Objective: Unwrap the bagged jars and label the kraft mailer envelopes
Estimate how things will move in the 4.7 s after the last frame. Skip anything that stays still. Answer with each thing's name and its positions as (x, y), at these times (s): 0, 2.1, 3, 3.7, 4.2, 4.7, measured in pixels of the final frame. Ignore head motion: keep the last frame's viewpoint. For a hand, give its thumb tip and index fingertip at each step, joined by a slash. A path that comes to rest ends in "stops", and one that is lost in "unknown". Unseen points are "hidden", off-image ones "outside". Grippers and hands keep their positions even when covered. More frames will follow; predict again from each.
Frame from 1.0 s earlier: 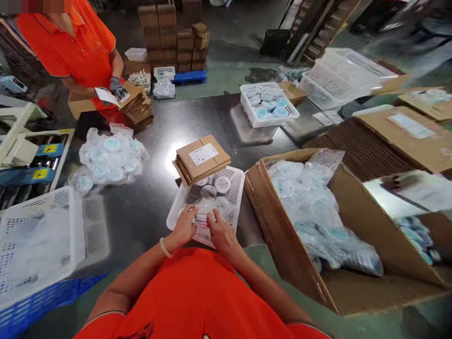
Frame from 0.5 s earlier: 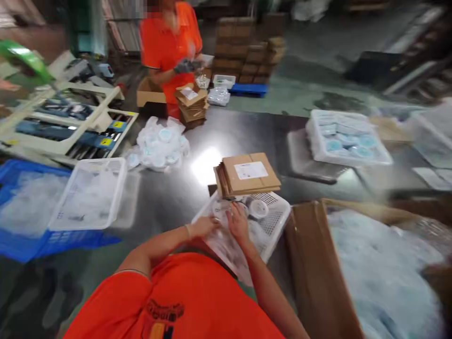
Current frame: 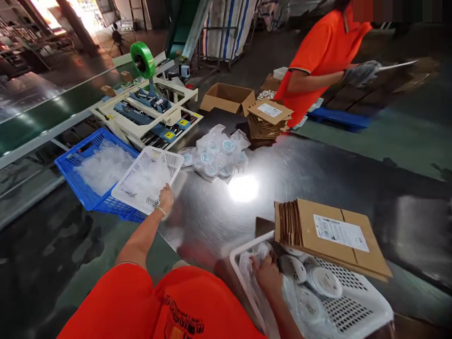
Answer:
white perforated basket of bubble bags: (148, 181) (195, 217) stops
round white jar: (263, 253) (276, 274) (253, 274) hidden hidden hidden
clear bubble bag: hidden hidden hidden (214, 210) (258, 265) (271, 268)
left hand: (171, 193)/(169, 183) (257, 271)/(271, 269) (236, 259)/(245, 267) (217, 206)/(213, 210) (256, 242)/(252, 246) (254, 253)/(255, 261)
right hand: (255, 256)/(265, 253) (294, 295)/(282, 283) (258, 277)/(254, 274) (248, 250)/(248, 243) (272, 257)/(268, 265) (322, 266)/(333, 273)

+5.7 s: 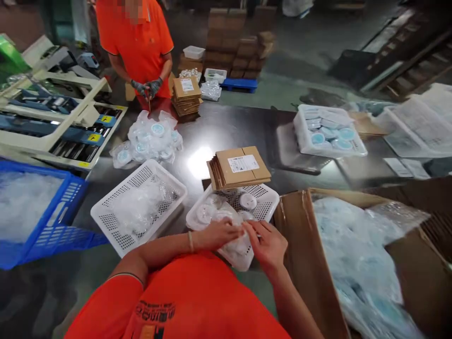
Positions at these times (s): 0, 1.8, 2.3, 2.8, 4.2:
round white jar: hidden hidden (226, 201) hidden (227, 227)
clear bubble bag: hidden (209, 208) (205, 207) (201, 205) (227, 225)
left hand: (229, 239)/(242, 242) (197, 202)/(192, 199) unknown
right hand: (237, 224)/(236, 221) (215, 202)/(220, 209) (221, 197)/(225, 204) unknown

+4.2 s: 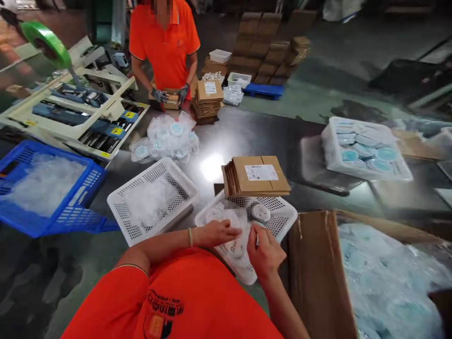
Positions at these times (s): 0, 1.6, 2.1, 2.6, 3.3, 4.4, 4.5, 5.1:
round white jar: (261, 212) (261, 212) hidden hidden (239, 214) (232, 213) (232, 213) (242, 216)
clear bubble bag: hidden (206, 211) (213, 208) (220, 229) (212, 212) (213, 225) (213, 225) (215, 222)
right hand: (242, 228)/(241, 217) (220, 204)/(220, 208) unknown

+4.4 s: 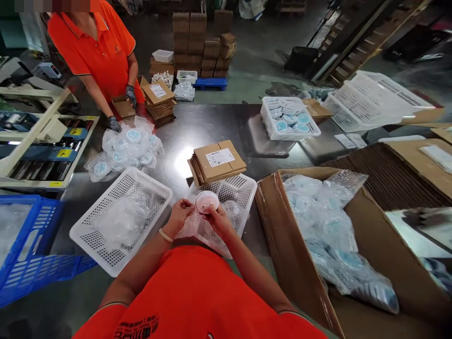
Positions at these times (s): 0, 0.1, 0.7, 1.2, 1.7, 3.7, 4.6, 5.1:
white perforated basket of jars: (217, 210) (217, 210) (217, 210) (217, 210) (217, 210) (211, 207) (184, 171) (186, 172)
stack of kraft mailers: (218, 161) (218, 161) (218, 161) (218, 161) (218, 161) (242, 206) (190, 162) (184, 167)
left hand: (199, 208)/(191, 207) (199, 208)/(190, 206) (190, 204)/(189, 206) (192, 207)/(197, 203) (186, 209)/(190, 211) (204, 226)/(210, 208) (164, 181)/(164, 166) (162, 180)/(163, 171)
right hand: (208, 205)/(207, 203) (210, 205)/(208, 203) (217, 204)/(217, 202) (205, 209)/(208, 204) (213, 206)/(216, 203) (256, 215)/(252, 212) (198, 166)/(197, 166) (191, 172)/(194, 170)

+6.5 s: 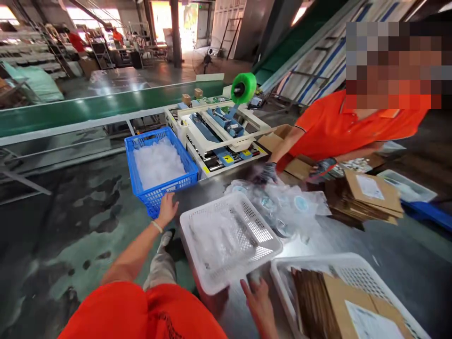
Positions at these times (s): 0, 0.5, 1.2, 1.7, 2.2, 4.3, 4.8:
white perforated basket of bubble bags: (230, 240) (230, 240) (230, 240) (230, 240) (230, 240) (211, 233) (235, 228)
bunch of clear bubble bags: (158, 162) (158, 162) (166, 166) (166, 159) (177, 148) (218, 220) (244, 218)
left hand: (176, 202)/(177, 195) (153, 159)/(144, 154) (165, 173)/(162, 167) (161, 165)/(162, 161) (166, 158)/(169, 152) (212, 210)/(223, 202) (218, 201)/(231, 198)

